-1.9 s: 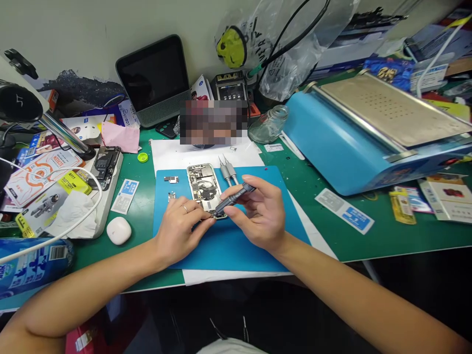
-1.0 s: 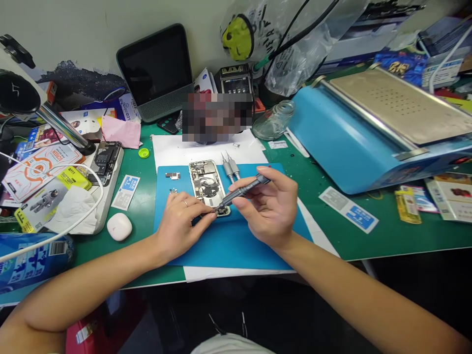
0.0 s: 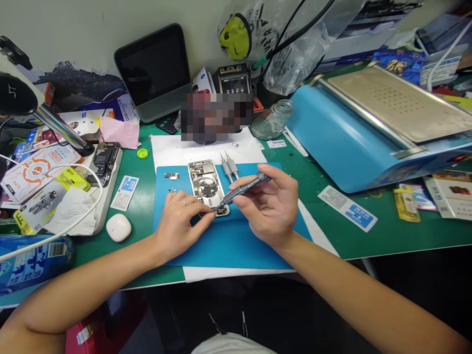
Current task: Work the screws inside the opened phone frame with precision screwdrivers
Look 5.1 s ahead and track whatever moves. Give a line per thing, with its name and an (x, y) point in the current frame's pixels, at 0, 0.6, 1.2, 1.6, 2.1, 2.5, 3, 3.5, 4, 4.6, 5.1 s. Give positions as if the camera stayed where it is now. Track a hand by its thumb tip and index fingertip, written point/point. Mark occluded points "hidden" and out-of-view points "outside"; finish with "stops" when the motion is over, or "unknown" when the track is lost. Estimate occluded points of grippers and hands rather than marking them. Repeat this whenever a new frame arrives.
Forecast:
dark gray precision screwdriver: (242, 190) (239, 191) (239, 189) (227, 196) (224, 195) (219, 199) stops
left hand: (214, 213)/(210, 216) (214, 213)/(211, 217) (219, 223)/(207, 224) (233, 263)/(214, 257) (232, 262)/(213, 255) stops
right hand: (235, 199)/(260, 169) (231, 201)/(250, 171) (230, 198)/(251, 170) (221, 203)/(231, 183) (220, 201)/(226, 180) (226, 201)/(223, 185) (225, 202)/(219, 191) (227, 201)/(220, 192) (226, 201)/(218, 189) (223, 203)/(216, 191) (219, 203)/(213, 194)

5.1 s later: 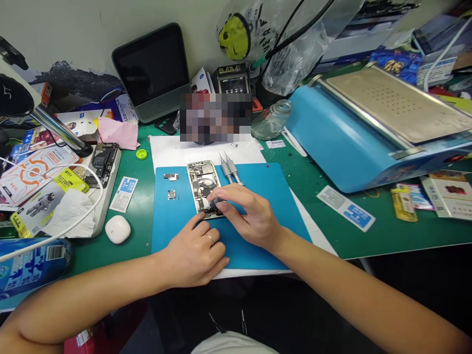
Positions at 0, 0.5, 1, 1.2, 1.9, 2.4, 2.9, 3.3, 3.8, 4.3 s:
dark gray precision screwdriver: (217, 202) (220, 199) (228, 198) (228, 198) (225, 196) (223, 195) (234, 188) (241, 193) (238, 192) (235, 175)
left hand: (231, 260)/(212, 255) (231, 259)/(213, 255) (231, 261)/(213, 255) (231, 260)/(214, 255) (230, 260)/(214, 255) (231, 262)/(214, 255) (218, 230)/(206, 234) (216, 216)/(211, 210) (212, 212)/(210, 216) (208, 209)/(208, 214)
right hand: (219, 205)/(213, 196) (218, 206)/(222, 185) (220, 206)/(233, 181) (220, 205)/(231, 182) (217, 203)/(226, 179) (217, 202)/(222, 177) (227, 195)/(244, 168) (237, 199)/(258, 170) (234, 200)/(254, 171) (225, 191)/(246, 153)

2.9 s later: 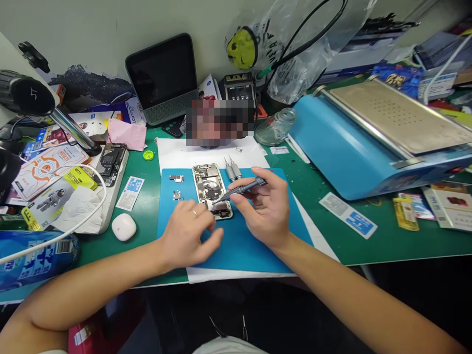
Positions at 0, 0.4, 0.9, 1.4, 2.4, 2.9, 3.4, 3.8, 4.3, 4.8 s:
dark gray precision screwdriver: (240, 190) (248, 194) (245, 193) (243, 177) (248, 195) (248, 194) (247, 194) (246, 192) (241, 190) (238, 192)
left hand: (223, 229)/(211, 233) (221, 217)/(216, 211) (217, 212)/(215, 216) (214, 209)/(213, 214) (220, 214)/(216, 219) (222, 215)/(215, 221) (222, 217)/(217, 218) (220, 214)/(217, 218) stops
right hand: (233, 196)/(251, 171) (244, 199)/(265, 172) (241, 201)/(262, 173) (233, 191)/(255, 155) (236, 206)/(268, 177) (237, 207)/(267, 176) (236, 208)/(265, 176) (234, 206)/(262, 173) (235, 202)/(254, 166) (230, 206)/(251, 170)

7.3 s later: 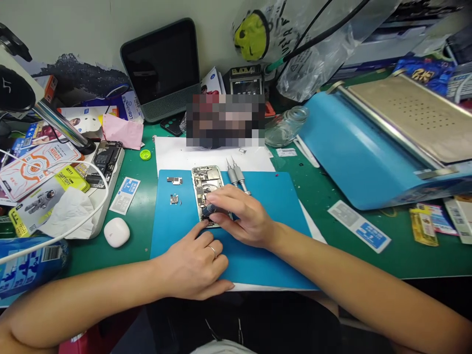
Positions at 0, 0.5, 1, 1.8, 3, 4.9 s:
dark gray precision screwdriver: (210, 208) (207, 212) (206, 216) (208, 213) (204, 215) (264, 220)
right hand: (213, 215)/(206, 199) (216, 212)/(206, 201) (213, 217)/(202, 208) (212, 217)/(200, 206) (209, 217)/(197, 209) (257, 210)/(289, 182)

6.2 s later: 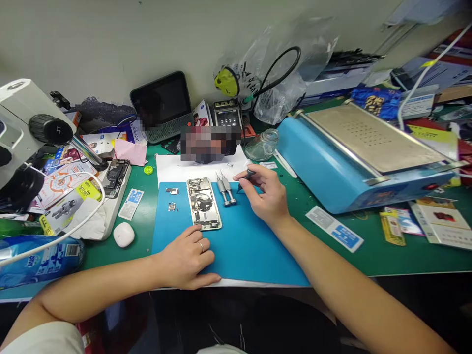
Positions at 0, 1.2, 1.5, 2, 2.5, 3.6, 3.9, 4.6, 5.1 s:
dark gray precision screwdriver: (246, 179) (248, 178) (249, 178) (251, 179) (250, 178) (284, 177) (277, 179) (269, 183) (274, 187)
right hand: (241, 182)/(245, 167) (243, 182)/(250, 166) (241, 182)/(251, 161) (243, 179)/(241, 174) (244, 179)/(243, 171) (275, 168)/(274, 192) (280, 169)/(269, 191) (279, 173)/(267, 197) (255, 180)/(268, 203)

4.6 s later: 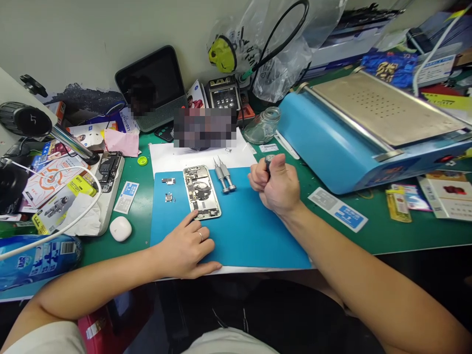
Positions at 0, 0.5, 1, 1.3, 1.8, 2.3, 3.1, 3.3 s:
dark gray precision screwdriver: (268, 166) (273, 171) (270, 165) (257, 165) (247, 176) (240, 180) (234, 181) (232, 185)
right hand: (279, 154)/(266, 181) (253, 164)/(267, 188) (251, 166)/(262, 180) (244, 169)/(250, 169) (236, 183)/(242, 176) (230, 189)/(239, 172) (228, 194)/(232, 171) (227, 195)/(230, 176)

